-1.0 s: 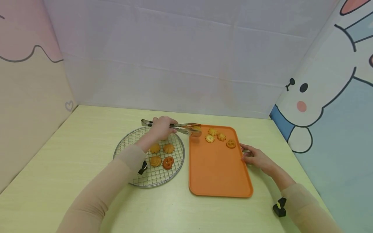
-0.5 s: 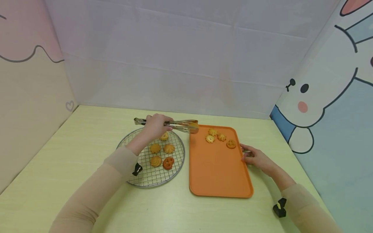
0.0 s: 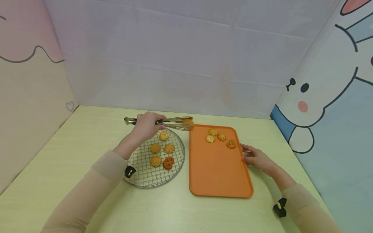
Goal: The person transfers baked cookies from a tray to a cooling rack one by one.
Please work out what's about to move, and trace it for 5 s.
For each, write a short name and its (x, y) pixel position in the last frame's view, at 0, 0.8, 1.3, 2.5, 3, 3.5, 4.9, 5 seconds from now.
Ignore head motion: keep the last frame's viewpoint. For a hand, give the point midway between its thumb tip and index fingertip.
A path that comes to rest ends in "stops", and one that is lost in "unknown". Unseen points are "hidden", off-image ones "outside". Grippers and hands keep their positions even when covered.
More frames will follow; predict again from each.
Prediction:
metal tongs: (160, 122) (140, 124) (130, 128) (125, 134) (125, 135) (124, 136) (138, 127) (140, 128)
round scalloped cookie: (188, 122) (170, 121) (159, 124) (151, 132) (151, 133) stops
left hand: (166, 123) (146, 124) (135, 128) (130, 134) (130, 134) (130, 134) (144, 127) (147, 126)

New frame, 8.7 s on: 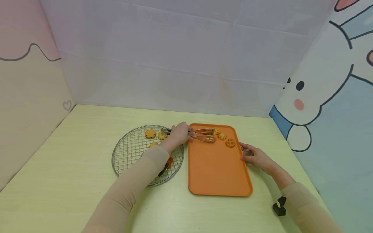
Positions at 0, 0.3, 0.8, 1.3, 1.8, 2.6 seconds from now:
metal tongs: (189, 133) (189, 133) (189, 133) (186, 130) (184, 128) (175, 124)
pale ring cookie: (210, 137) (210, 137) (210, 137) (209, 134) (207, 132) (201, 125)
left hand: (193, 135) (193, 135) (193, 135) (191, 132) (190, 130) (183, 125)

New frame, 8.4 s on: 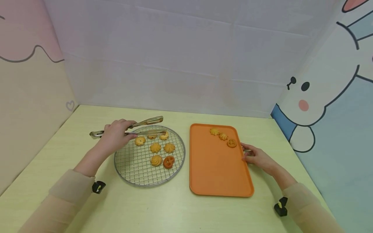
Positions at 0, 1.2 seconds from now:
metal tongs: (128, 131) (162, 123)
left hand: (136, 130) (168, 122)

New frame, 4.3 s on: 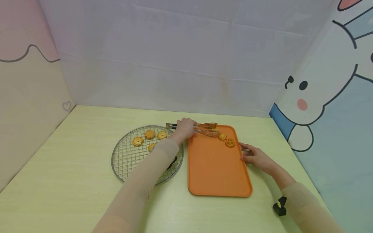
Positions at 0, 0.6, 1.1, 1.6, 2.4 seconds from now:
metal tongs: (192, 127) (192, 128) (192, 127) (191, 125) (184, 122)
left hand: (197, 128) (196, 129) (196, 128) (196, 126) (191, 123)

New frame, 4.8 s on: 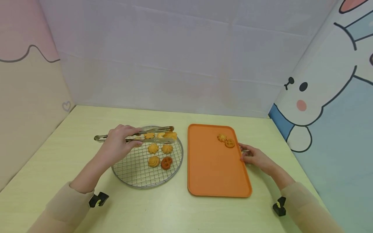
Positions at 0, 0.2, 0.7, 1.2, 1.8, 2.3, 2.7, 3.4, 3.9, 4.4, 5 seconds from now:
metal tongs: hidden (128, 142) (119, 153) (120, 160) (120, 163) (119, 162) (120, 158) (136, 145) (150, 139) (161, 132) (177, 127)
flower-shaped cookie: hidden (163, 144) (153, 159) (150, 171) (149, 175) stops

